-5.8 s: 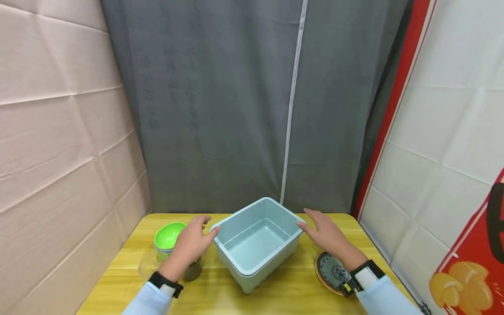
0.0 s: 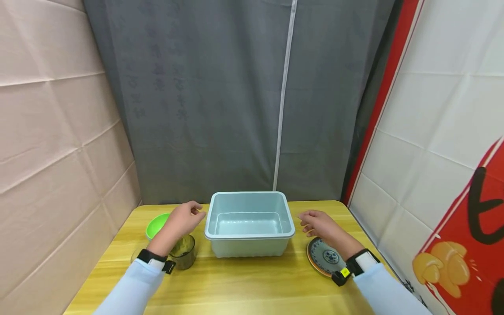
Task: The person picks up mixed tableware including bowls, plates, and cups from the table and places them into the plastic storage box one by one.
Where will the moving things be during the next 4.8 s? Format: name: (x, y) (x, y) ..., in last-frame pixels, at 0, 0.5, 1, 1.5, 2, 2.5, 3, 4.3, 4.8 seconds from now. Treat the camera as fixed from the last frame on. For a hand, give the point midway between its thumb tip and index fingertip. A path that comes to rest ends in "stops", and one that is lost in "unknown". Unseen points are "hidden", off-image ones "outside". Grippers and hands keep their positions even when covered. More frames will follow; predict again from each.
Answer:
left hand: (201, 213) (197, 238) (205, 256) (214, 264) (217, 268) stops
right hand: (300, 219) (319, 228) (332, 234) (350, 241) (347, 249) (347, 250) (348, 251) (353, 249) (353, 247)

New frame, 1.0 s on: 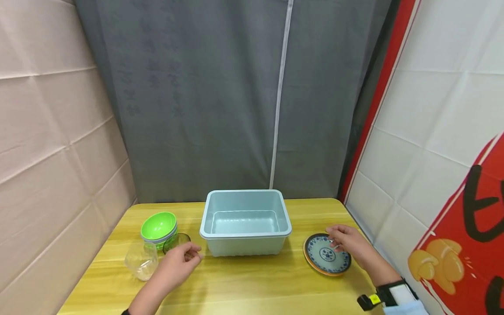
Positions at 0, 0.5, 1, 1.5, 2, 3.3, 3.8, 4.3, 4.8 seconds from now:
blue patterned plate: (328, 254) (328, 254) (328, 253) (328, 252) (329, 252) (332, 252) (332, 251) (329, 245) (328, 241)
left hand: (201, 256) (210, 263) (213, 267) (213, 269) (212, 269) (214, 270) (214, 270) (213, 266) (210, 262)
right hand: (329, 233) (347, 239) (344, 247) (343, 248) (344, 248) (349, 247) (350, 245) (347, 241) (343, 235)

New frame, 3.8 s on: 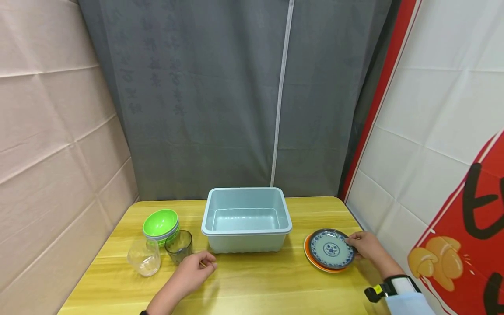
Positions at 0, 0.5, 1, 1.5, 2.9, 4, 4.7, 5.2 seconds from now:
blue patterned plate: (332, 249) (329, 242) (327, 238) (320, 236) (268, 239) (258, 233) (255, 231) (250, 218)
left hand: (215, 267) (214, 262) (211, 259) (212, 255) (238, 233) (236, 225) (234, 223) (228, 212)
right hand: (349, 243) (346, 238) (343, 233) (334, 229) (283, 228) (275, 224) (280, 226) (296, 236)

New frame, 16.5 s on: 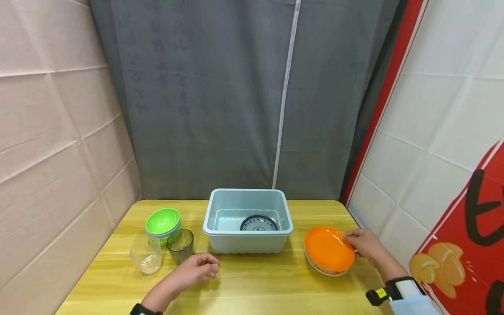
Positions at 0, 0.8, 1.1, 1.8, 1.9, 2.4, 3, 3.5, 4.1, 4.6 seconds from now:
orange plate: (329, 249) (311, 260) (301, 263) (276, 268) (273, 269) (261, 269) (259, 270) (258, 270) (254, 267) (243, 258)
left hand: (216, 269) (219, 267) (222, 266) (236, 262) (238, 262) (241, 262) (240, 263) (239, 264) (233, 261) (222, 250)
right hand: (344, 240) (325, 249) (314, 251) (288, 254) (286, 254) (275, 255) (273, 256) (273, 256) (274, 253) (293, 251)

